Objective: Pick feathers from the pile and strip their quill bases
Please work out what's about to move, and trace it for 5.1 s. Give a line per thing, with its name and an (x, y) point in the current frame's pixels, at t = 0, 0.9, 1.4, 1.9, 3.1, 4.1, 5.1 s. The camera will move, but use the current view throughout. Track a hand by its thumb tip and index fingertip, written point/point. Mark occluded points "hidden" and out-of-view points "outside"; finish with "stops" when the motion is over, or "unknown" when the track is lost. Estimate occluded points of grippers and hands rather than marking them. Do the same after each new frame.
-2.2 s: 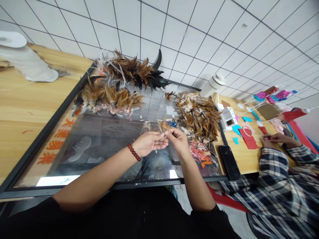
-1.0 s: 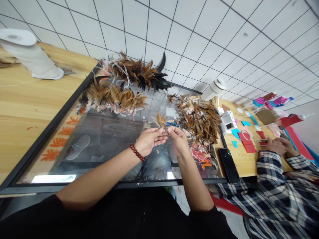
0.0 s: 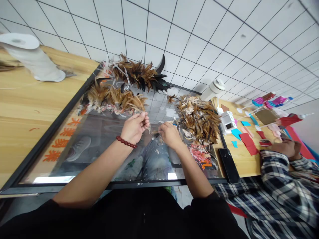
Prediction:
small bunch of brown feathers: (140, 106) (160, 118) (158, 114) (162, 122) (156, 114) (162, 122) (150, 110)
left hand: (147, 112)/(147, 114) (162, 128)/(159, 129) (157, 124)/(156, 124) (162, 131)/(162, 130) (160, 122)/(158, 125) (163, 129)/(160, 132) (154, 118)/(151, 120)
right hand: (161, 130)/(159, 130) (168, 126)/(165, 127) (165, 129)/(163, 127) (165, 121)/(165, 123) (165, 127)/(165, 125) (162, 130)/(158, 129) (173, 131)/(168, 130)

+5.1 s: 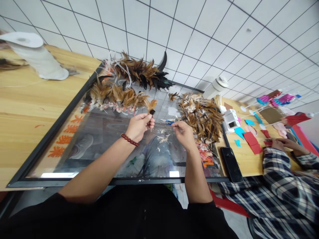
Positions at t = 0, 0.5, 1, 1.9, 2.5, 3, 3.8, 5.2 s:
small bunch of brown feathers: (151, 107) (159, 115) (164, 121) (169, 123) (143, 104) (142, 104) (142, 105) (147, 108)
left hand: (155, 115)/(152, 118) (156, 121)/(157, 123) (162, 130)/(162, 131) (167, 133)/(167, 134) (150, 114)/(151, 113) (150, 114)/(149, 113) (149, 115)/(149, 114) (152, 117)/(152, 117)
right hand: (174, 129)/(169, 128) (166, 131)/(163, 132) (165, 131)/(161, 125) (164, 128)/(167, 132) (165, 148)/(161, 143) (166, 137)/(164, 138) (162, 142)/(158, 144) (166, 140)/(163, 142)

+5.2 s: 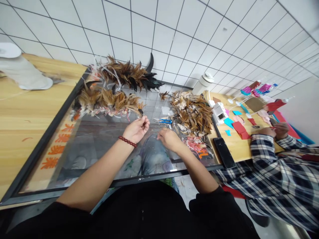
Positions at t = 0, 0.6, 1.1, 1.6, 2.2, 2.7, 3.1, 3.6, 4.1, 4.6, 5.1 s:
small bunch of brown feathers: (139, 110) (148, 112) (144, 112) (137, 110) (146, 114) (151, 114) (149, 113) (147, 116) (157, 119) (151, 117) (156, 119)
dark feather with grey down: hidden hidden (172, 122) (158, 129) (163, 124) (160, 123) (160, 125) (158, 123) hidden hidden hidden
left hand: (145, 118)/(145, 117) (153, 121)/(153, 122) (150, 120)/(150, 120) (145, 116)/(145, 117) (153, 122)/(153, 123) (157, 123)/(156, 123) (154, 122)/(153, 121) (152, 122)/(151, 120) (162, 127)/(162, 131) (158, 125)/(158, 125) (161, 127)/(160, 130)
right hand: (161, 138)/(159, 140) (181, 128)/(176, 128) (177, 118)/(170, 117) (159, 138)/(163, 138) (166, 128)/(169, 124) (164, 128)/(166, 128) (161, 130)/(161, 125) (163, 129)/(162, 131) (161, 128)/(161, 132) (161, 131)/(165, 129) (163, 129)/(164, 127)

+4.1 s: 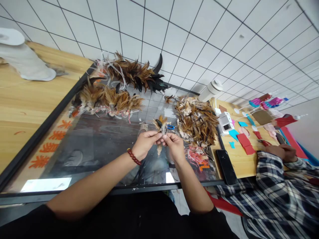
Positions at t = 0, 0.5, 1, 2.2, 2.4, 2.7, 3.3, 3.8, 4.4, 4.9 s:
small bunch of brown feathers: (160, 125) (154, 122) (159, 124) (164, 129) (164, 130) (152, 118) (157, 124) (150, 121) (146, 119) (159, 126)
left hand: (165, 135)/(164, 138) (160, 131)/(160, 131) (164, 134)/(162, 137) (165, 140)/(161, 144) (164, 140)/(160, 145) (159, 127)/(156, 130) (164, 133)/(162, 136) (157, 129)/(157, 130) (155, 126)/(154, 128) (164, 135)/(162, 137)
right hand: (163, 135)/(162, 139) (163, 138)/(167, 136) (165, 136)/(166, 133) (166, 140)/(162, 141) (166, 138)/(163, 137) (164, 136)/(167, 131) (165, 136)/(163, 136) (160, 139)/(161, 136) (168, 133)/(167, 133) (162, 138)/(167, 133)

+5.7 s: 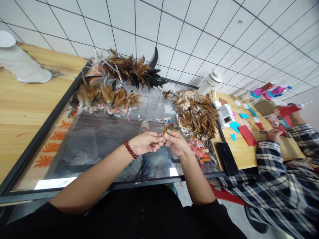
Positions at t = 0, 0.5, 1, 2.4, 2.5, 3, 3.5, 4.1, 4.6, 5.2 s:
small bunch of brown feathers: (166, 127) (160, 123) (153, 117) (151, 116) (152, 117) (161, 123) (156, 119) (160, 122) (153, 118) (146, 114)
light brown feather: hidden hidden hidden (179, 124) (178, 125) (168, 126) hidden hidden hidden hidden
left hand: (166, 139)/(164, 141) (163, 131)/(162, 135) (158, 126)/(158, 129) (156, 126)/(157, 127) (157, 127)/(158, 128) (164, 132)/(162, 136) (160, 128)/(159, 130) (164, 131)/(161, 135) (159, 126)/(158, 129) (152, 121)/(153, 124)
right hand: (164, 135)/(163, 138) (176, 126)/(175, 124) (175, 129)/(173, 129) (179, 125)/(180, 128) (176, 127)/(178, 130) (171, 129)/(170, 129) (175, 129)/(174, 127) (164, 134)/(161, 132) (185, 133)/(185, 135) (183, 132)/(182, 128)

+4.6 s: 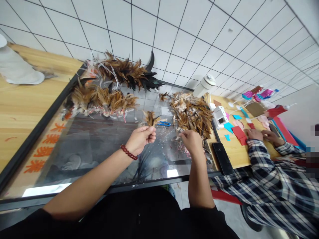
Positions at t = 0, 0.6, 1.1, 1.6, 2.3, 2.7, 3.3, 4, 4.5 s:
small bunch of brown feathers: (151, 119) (144, 116) (146, 116) (157, 125) (139, 114) (140, 115) (147, 119) stops
left hand: (156, 128)/(155, 130) (150, 123)/(150, 125) (151, 125)/(152, 127) (160, 133)/(159, 136) (145, 121)/(146, 122) (147, 122)/(147, 123) (152, 124)/(151, 126) stops
right hand: (182, 134)/(182, 136) (180, 134)/(178, 129) (171, 135)/(173, 137) (160, 132)/(162, 133) (169, 119)/(166, 120) (167, 117)/(167, 120) (152, 129)/(149, 128) (167, 115)/(165, 115) (160, 127)/(156, 125)

